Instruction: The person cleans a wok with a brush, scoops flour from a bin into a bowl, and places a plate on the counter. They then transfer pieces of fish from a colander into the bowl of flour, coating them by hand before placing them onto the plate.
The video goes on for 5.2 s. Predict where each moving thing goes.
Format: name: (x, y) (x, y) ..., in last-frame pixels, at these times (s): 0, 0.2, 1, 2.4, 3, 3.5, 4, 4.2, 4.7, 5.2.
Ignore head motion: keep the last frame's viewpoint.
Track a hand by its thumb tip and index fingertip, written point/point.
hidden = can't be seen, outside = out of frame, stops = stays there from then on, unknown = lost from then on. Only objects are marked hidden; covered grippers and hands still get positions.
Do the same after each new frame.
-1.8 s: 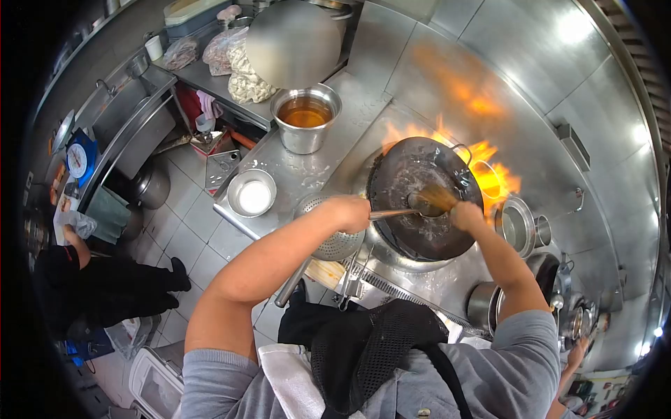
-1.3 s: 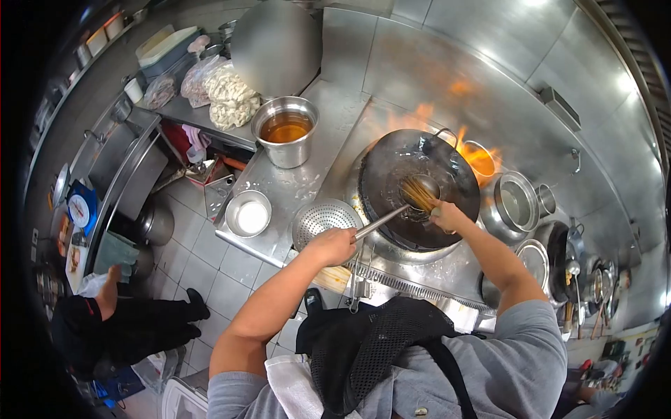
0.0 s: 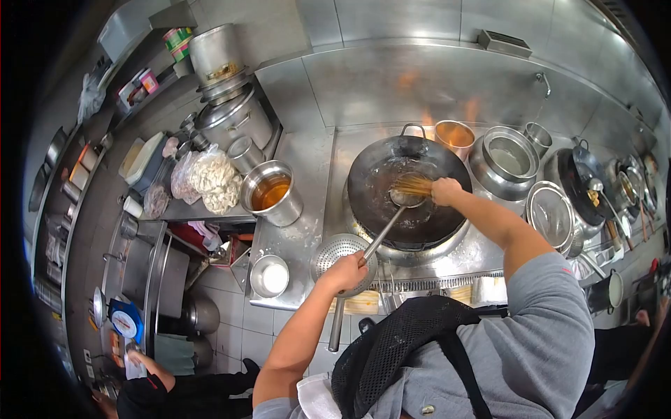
bamboo wok brush: (421, 188) (410, 196) (405, 201) (415, 144) (498, 171) (537, 262) (565, 220) (502, 186) (394, 215) (396, 208)
long-handled steel ladle: (390, 225) (381, 218) (378, 220) (391, 223) (435, 209) (493, 268) (495, 251) stops
left hand: (365, 265)/(362, 253) (358, 257)/(354, 248) (355, 258)/(350, 249) (365, 268)/(371, 272) (395, 275)/(391, 268) (495, 305)/(491, 308) (469, 294)/(469, 288) (429, 259)/(426, 250) (405, 251)/(407, 249) (410, 249)/(411, 248)
right hand: (434, 197)/(424, 186) (419, 203)/(411, 189) (415, 207)/(407, 194) (429, 173)/(431, 146) (499, 186)/(506, 171) (530, 283)/(541, 270) (560, 249)/(563, 232) (520, 218)/(519, 193) (409, 223)/(406, 209) (404, 218)/(404, 205)

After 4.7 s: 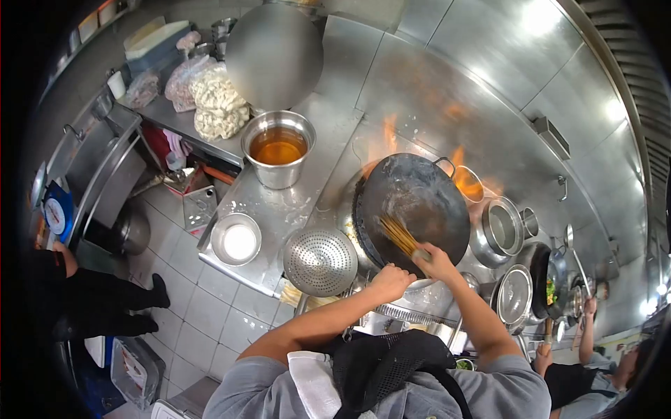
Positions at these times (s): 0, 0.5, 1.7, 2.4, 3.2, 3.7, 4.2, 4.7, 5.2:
black wok: (412, 215) (416, 216) (417, 219) (417, 218) (421, 221) (423, 221) (421, 219) (420, 217) (426, 219)
bamboo wok brush: (406, 241) (409, 234) (399, 229) (424, 209) (431, 232) (408, 202) (442, 225) (466, 237) (428, 253)
left hand: (404, 282)/(406, 280) (410, 282)/(410, 281) (415, 283)/(414, 281) stops
right hand: (419, 256)/(420, 241) (414, 249)/(418, 235) (411, 241)/(409, 226) (420, 216)/(424, 209) (431, 249)/(434, 237) (416, 213)/(414, 200) (440, 230)/(439, 221) (469, 251)/(469, 243) (437, 268)/(436, 252)

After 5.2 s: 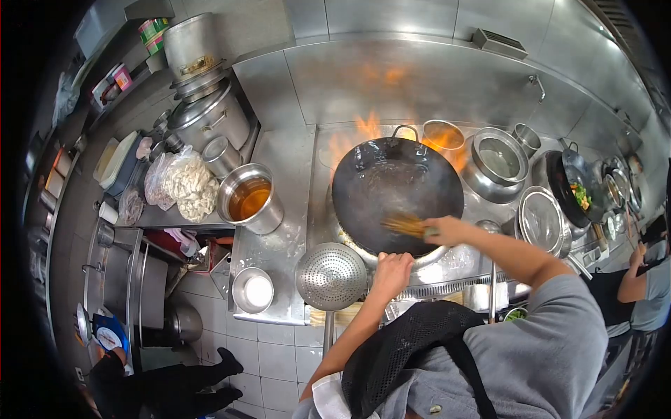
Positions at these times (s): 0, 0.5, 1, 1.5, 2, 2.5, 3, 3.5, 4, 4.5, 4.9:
black wok: (397, 196) (399, 194) (396, 193) (392, 194) (398, 192) (407, 200) (408, 205) (414, 222) (426, 232) (452, 222) (475, 210)
bamboo wok brush: (413, 227) (377, 174) (389, 156) (404, 195) (455, 179) (402, 241) (502, 226) (467, 307) (495, 318) (467, 288) (442, 258)
left hand: (411, 261)/(410, 261) (419, 260)/(416, 260) (419, 258)/(415, 260) (416, 259)/(413, 261) (417, 259)/(418, 258) (393, 275)/(391, 275) (382, 253)/(392, 259) (363, 262)/(371, 278) (379, 278)/(387, 295) (423, 265)/(428, 284) (448, 268)/(441, 290)
right hand: (428, 239)/(422, 222) (392, 190)/(392, 172) (385, 172)/(393, 156) (404, 207)/(404, 192) (463, 187)/(460, 179) (414, 253)/(408, 235) (499, 259)/(517, 235) (478, 322)/(479, 307) (511, 338)/(509, 319) (489, 309)/(483, 284) (459, 276)/(456, 253)

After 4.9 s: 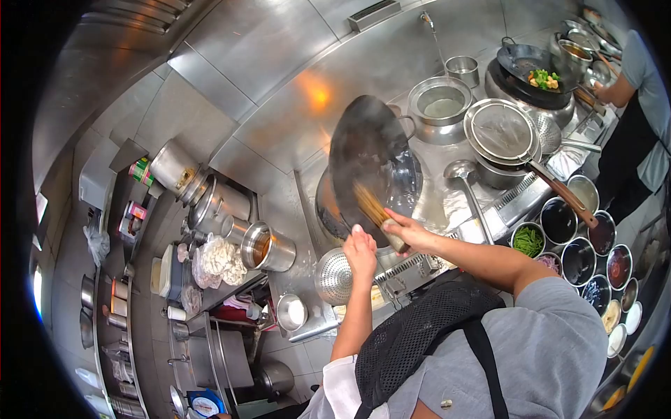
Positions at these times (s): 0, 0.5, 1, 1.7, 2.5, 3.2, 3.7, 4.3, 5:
black wok: (369, 168) (346, 195) (351, 189) (354, 190) stops
bamboo wok brush: (381, 218) (432, 178) (357, 119) (348, 200) (391, 118) (446, 230) stops
left hand: (355, 222)/(362, 242) (317, 249)/(328, 262) (348, 234)/(357, 238) (361, 231)/(372, 233) (364, 229)/(372, 229) (377, 252)/(384, 254) (351, 394)/(354, 394) outside outside
right hand: (386, 225)/(387, 208) (425, 193)/(434, 177) (346, 151)/(353, 123) (345, 202)/(345, 195) (388, 137)/(387, 121) (416, 305)/(418, 302) (397, 321)/(400, 320) (376, 346)/(381, 344) (317, 373)/(322, 369)

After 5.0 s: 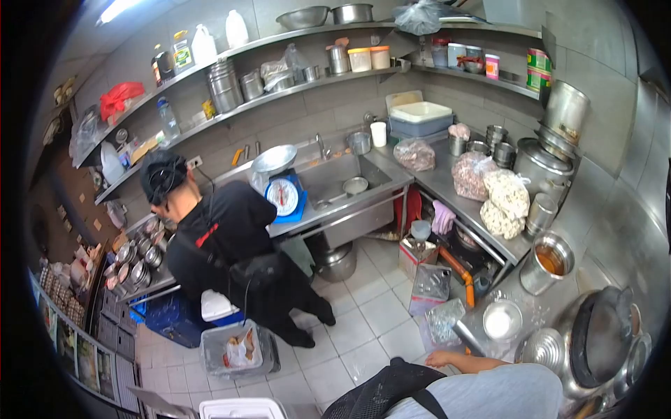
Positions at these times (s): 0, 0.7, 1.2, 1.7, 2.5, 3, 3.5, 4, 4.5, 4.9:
deep stainless steel bowl: (352, 15) (352, 15) (352, 15) (352, 15) (352, 15) (352, 15) (352, 15) (348, 14) (360, 15) (362, 76)
left hand: (311, 404)/(324, 411) (309, 390)/(321, 396) outside (390, 406)/(390, 407) (286, 291)/(283, 291) (239, 217)/(236, 218) (238, 208)/(233, 204) (260, 208)/(254, 207) (310, 190)/(308, 190) (321, 201)/(322, 201)
right hand: (423, 362)/(425, 363) (411, 308)/(414, 310) (353, 313)/(354, 314) (362, 281)/(359, 283) (391, 229)/(390, 228) (398, 217)/(399, 219) (356, 64)/(353, 63) (345, 8)/(349, 2) (366, 9)/(374, 7) (375, 69)/(379, 62)

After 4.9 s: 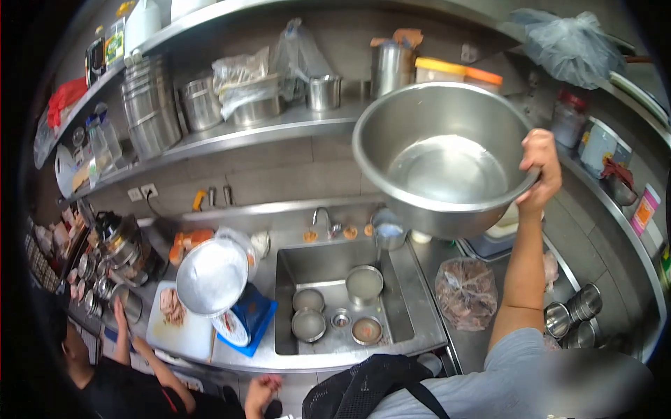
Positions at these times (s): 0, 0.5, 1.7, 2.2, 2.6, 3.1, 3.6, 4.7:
deep stainless steel bowl: (446, 159) (302, 365) hidden hidden hidden hidden hidden (59, 300)
left hand: (276, 379)/(279, 380) outside unknown
right hand: (510, 204)/(527, 161) (324, 360)/(319, 332) outside outside (189, 415)/(193, 415) (145, 392)/(148, 393) (105, 361)/(108, 363) (91, 303)/(94, 303)

